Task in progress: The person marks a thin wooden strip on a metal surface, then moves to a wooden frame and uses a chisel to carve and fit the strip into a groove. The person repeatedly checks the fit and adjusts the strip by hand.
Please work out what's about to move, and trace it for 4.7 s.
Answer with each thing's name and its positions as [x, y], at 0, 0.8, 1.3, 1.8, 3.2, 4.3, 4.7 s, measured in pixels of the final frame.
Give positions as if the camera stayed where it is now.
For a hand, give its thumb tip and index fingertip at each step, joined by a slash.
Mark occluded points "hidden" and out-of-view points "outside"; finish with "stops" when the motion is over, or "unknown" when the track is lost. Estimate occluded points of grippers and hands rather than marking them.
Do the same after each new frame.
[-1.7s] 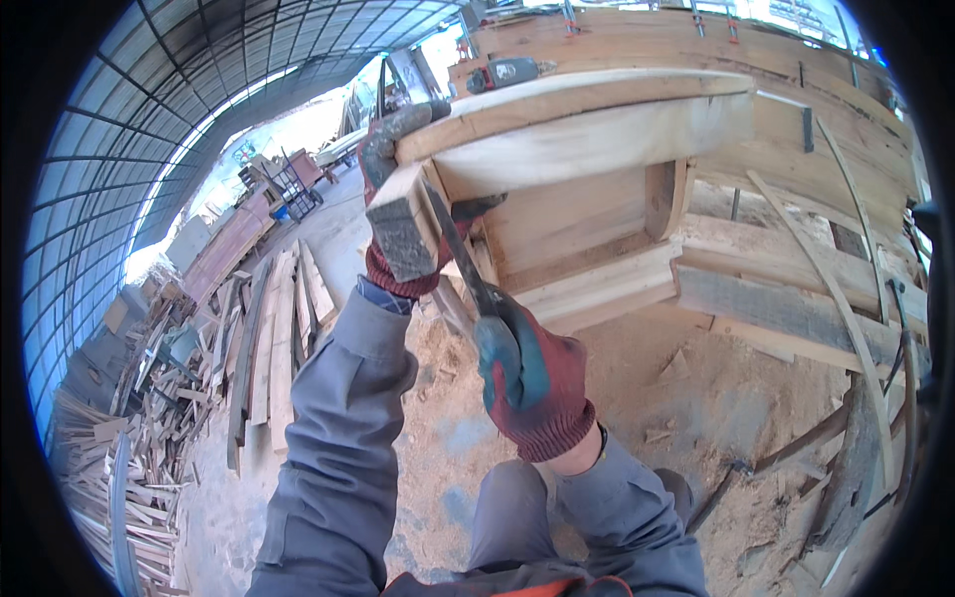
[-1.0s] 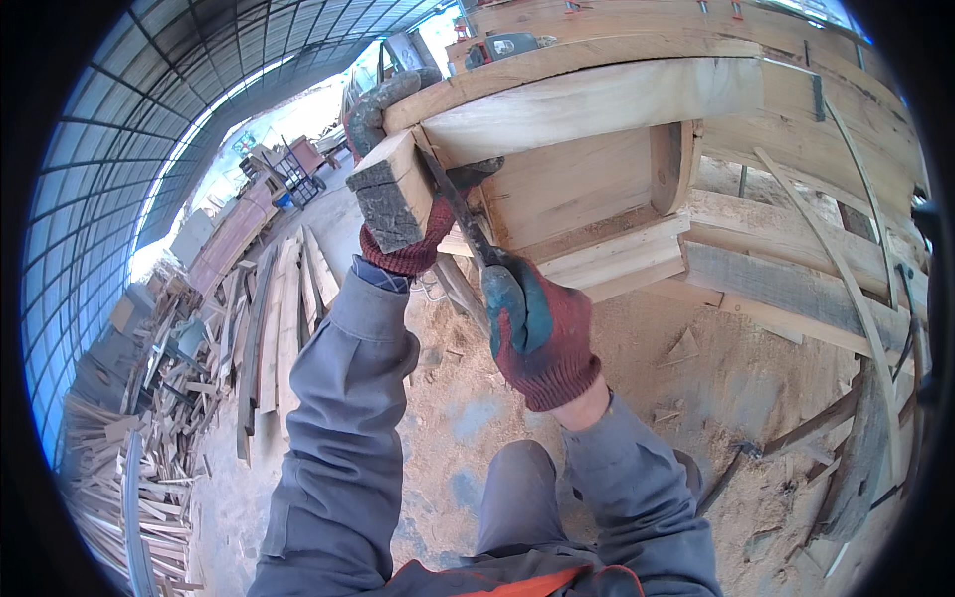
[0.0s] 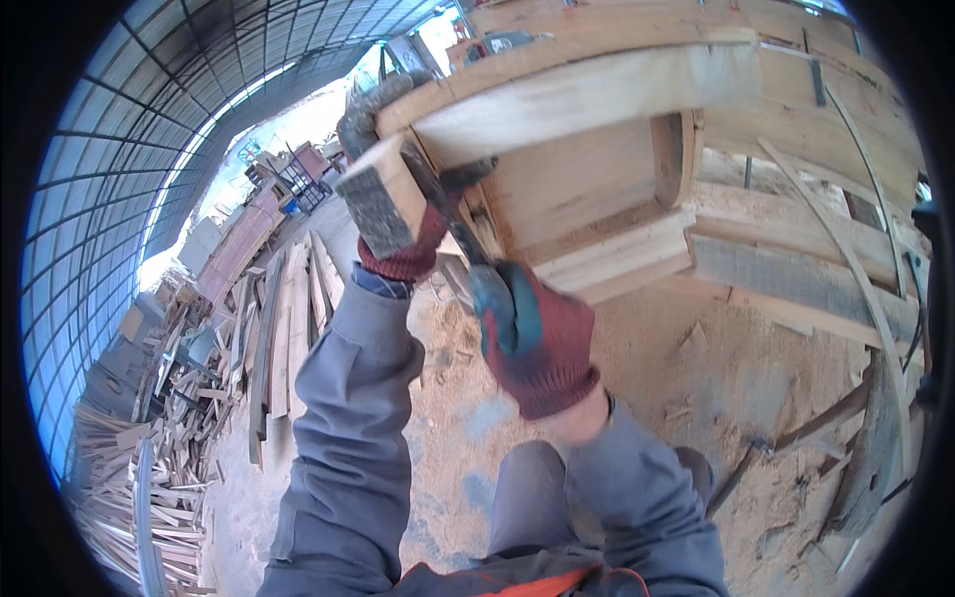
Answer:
metal chisel with wooden handle: [469, 245] [466, 246] [456, 245] [555, 394] [594, 454] [640, 421] [647, 447]
left hand: [476, 174]/[414, 106] [468, 171]/[414, 114] [466, 159]/[419, 99] [441, 133]/[374, 80] [333, 215]/[321, 128] [394, 160]/[386, 93] [331, 198]/[422, 101]
right hand: [483, 310]/[489, 273] [485, 307]/[486, 278] [455, 296]/[481, 290] [550, 409]/[546, 395] [590, 464]/[589, 464] [636, 421]/[622, 421] [643, 444]/[632, 445]

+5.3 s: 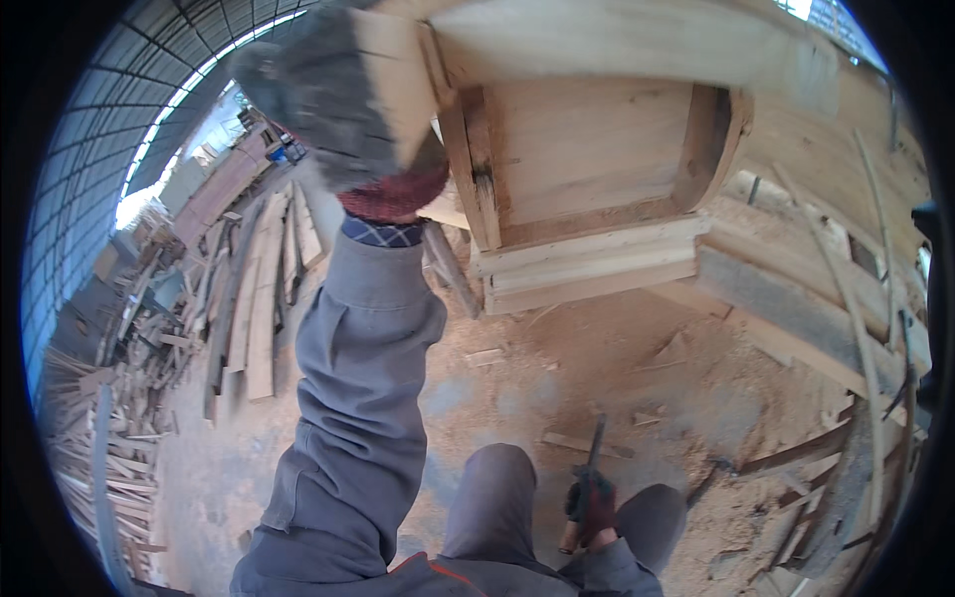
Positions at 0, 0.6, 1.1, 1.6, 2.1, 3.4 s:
metal chisel with wooden handle: [586, 478] [557, 481] [567, 479] [566, 476] [566, 471] [665, 485]
left hand: [375, 48]/outside [313, 19]/outside [279, 99]/[296, 55] [230, 107]/[324, 8] [405, 67]/[341, 20] [472, 163]/outside
right hand: [587, 473]/[576, 473] [557, 473]/[552, 484] [568, 471]/[563, 478] [566, 467]/[560, 478] [566, 461]/[556, 472] [672, 476]/[659, 471]

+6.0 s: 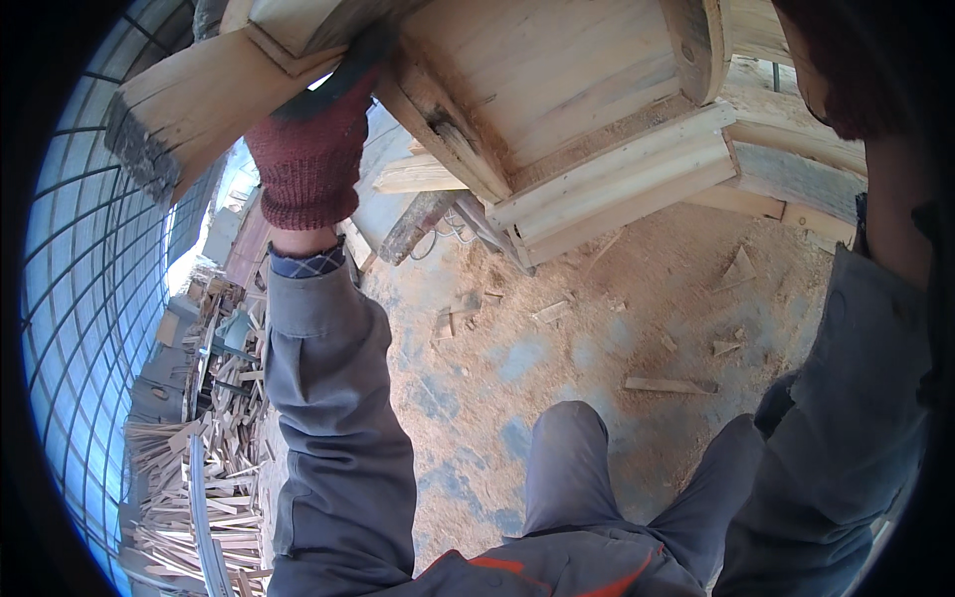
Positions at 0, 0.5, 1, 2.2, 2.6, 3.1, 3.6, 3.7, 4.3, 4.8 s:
metal chisel with wooden handle: hidden hidden hidden hidden hidden hidden hidden hidden [770, 419] [844, 333]
left hand: [377, 45]/[312, 1] [343, 97]/[342, 65] [366, 102]/[361, 63] [411, 66]/[368, 10] [430, 72]/[342, 2] [434, 57]/outside [435, 55]/outside [435, 54]/outside [416, 83]/[419, 50] [390, 127]/[406, 85]

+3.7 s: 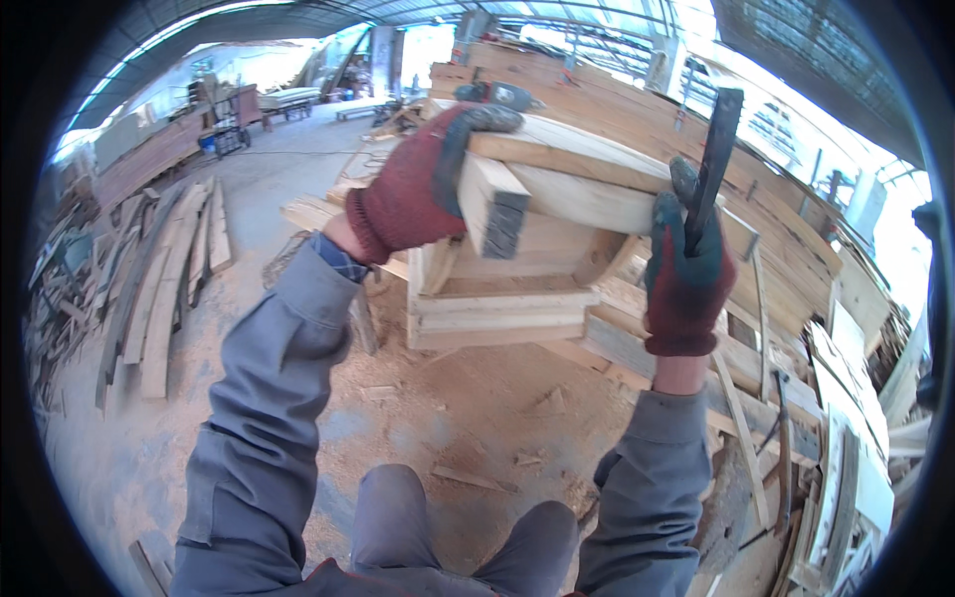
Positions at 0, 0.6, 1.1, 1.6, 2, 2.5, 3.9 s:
metal chisel with wooden handle: [697, 221] [571, 509] [639, 446] [655, 369] [653, 321] [643, 296] [660, 286]
left hand: [510, 222]/[520, 123] [457, 203]/[465, 176] [400, 203]/[428, 182] [561, 301]/[614, 176] [632, 213]/[661, 144] [627, 225]/[652, 148] [661, 197]/[670, 171]
right hand: [670, 216]/[682, 187] [572, 496]/[566, 493] [641, 436]/[625, 426] [668, 358]/[648, 345] [664, 342]/[656, 324] [651, 311]/[647, 287] [665, 289]/[669, 285]

